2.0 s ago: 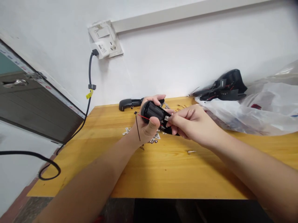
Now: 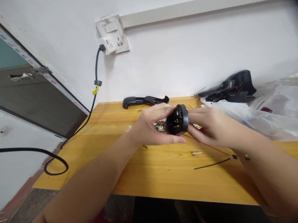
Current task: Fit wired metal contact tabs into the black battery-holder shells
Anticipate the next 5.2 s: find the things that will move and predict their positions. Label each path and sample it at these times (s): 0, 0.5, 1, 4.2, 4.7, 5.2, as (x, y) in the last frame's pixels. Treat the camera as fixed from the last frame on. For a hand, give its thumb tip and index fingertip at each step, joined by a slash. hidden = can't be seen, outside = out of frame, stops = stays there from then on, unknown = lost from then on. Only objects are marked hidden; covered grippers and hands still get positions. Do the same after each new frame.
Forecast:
black battery-holder shell: (156, 100) (156, 100) (156, 100) (173, 94) (180, 127) (170, 131)
left hand: (184, 146)/(188, 116) (186, 148)/(191, 122) (188, 144)/(192, 116) (151, 96)/(160, 94) (166, 109)/(175, 132) (166, 129)/(176, 125)
right hand: (185, 125)/(192, 133) (189, 131)/(195, 138) (182, 125)/(181, 114) unknown

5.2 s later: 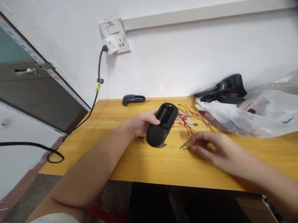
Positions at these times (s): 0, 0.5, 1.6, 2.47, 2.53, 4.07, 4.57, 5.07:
black battery-holder shell: (162, 125) (171, 132) (174, 140) (178, 142) (178, 141) hidden (174, 137) (158, 137)
small metal contact plate: hidden (185, 114) (174, 116) (173, 119) (173, 118) hidden hidden hidden
left hand: (158, 124)/(169, 121) (176, 127)/(174, 119) (179, 118)/(173, 128) (167, 122)/(166, 131) (168, 123)/(167, 131) unknown
right hand: (191, 144)/(190, 143) (190, 116)/(187, 116) (175, 120)/(177, 117) (175, 121)/(180, 123) (175, 121)/(181, 123) unknown

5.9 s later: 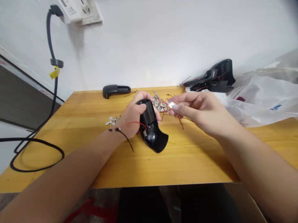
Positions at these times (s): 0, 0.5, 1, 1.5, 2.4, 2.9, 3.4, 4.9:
black battery-holder shell: (151, 126) (149, 119) (150, 124) (157, 123) (167, 121) (168, 126) (166, 126) hidden
metal contact tab with red wire: (172, 105) (156, 122) (156, 126) (161, 124) hidden hidden hidden hidden
left hand: (150, 107)/(151, 103) (149, 110)/(147, 101) (156, 114)/(153, 107) unknown
right hand: (170, 107)/(169, 105) (156, 126)/(161, 112) (157, 132)/(162, 116) (161, 129)/(167, 114) (172, 124)/(179, 132) (172, 129)/(181, 136) (171, 128)/(180, 135) unknown

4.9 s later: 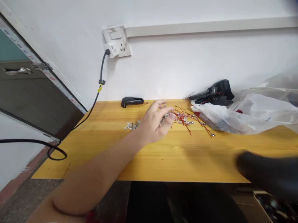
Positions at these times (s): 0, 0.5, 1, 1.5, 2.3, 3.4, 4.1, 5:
black battery-holder shell: (132, 101) (133, 100) (134, 102) (138, 100) (154, 102) (163, 119) (158, 117) (170, 123)
small metal contact plate: hidden hidden hidden hidden (170, 119) (172, 108) (172, 105) (185, 109)
left hand: (173, 117)/(172, 108) (138, 106)/(130, 97) (139, 105)/(130, 99) (142, 108)/(135, 99) (158, 111)/(150, 103) (165, 122)/(173, 116) (159, 117)/(175, 111) (181, 133)/(175, 125)

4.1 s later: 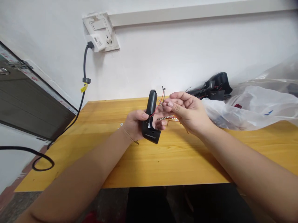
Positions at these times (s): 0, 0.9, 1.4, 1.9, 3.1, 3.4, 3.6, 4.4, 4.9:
black battery-holder shell: (150, 118) (165, 122) (164, 125) (165, 126) (161, 131) (163, 121) (157, 119) (153, 119) (152, 119)
small metal contact plate: (165, 103) (180, 107) (162, 108) (162, 108) (163, 112) hidden hidden hidden hidden
left hand: (150, 118)/(168, 110) (176, 134)/(170, 125) (177, 120)/(172, 113) (176, 121)/(170, 111) (159, 114)/(153, 122) unknown
right hand: (168, 104)/(171, 98) (175, 111)/(181, 117) (165, 108)/(164, 109) (162, 109)/(163, 107) (164, 114)/(171, 116) (169, 102)/(172, 107) (174, 112)/(178, 114) (173, 109)/(178, 112) (170, 100)/(175, 105)

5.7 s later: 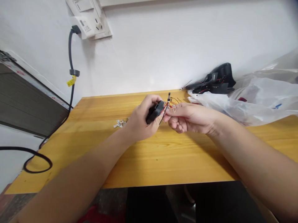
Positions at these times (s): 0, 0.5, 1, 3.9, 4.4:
black battery-holder shell: (155, 113) (152, 114) hidden (163, 126) (161, 130)
metal contact tab with red wire: (167, 108) (165, 109) (163, 114) (170, 120) hidden
left hand: (166, 114)/(163, 106) (156, 106)/(156, 100) unknown
right hand: (161, 110)/(165, 121) (165, 113)/(168, 122) (167, 119)/(167, 128) (164, 128)/(172, 138) (169, 131)/(185, 139)

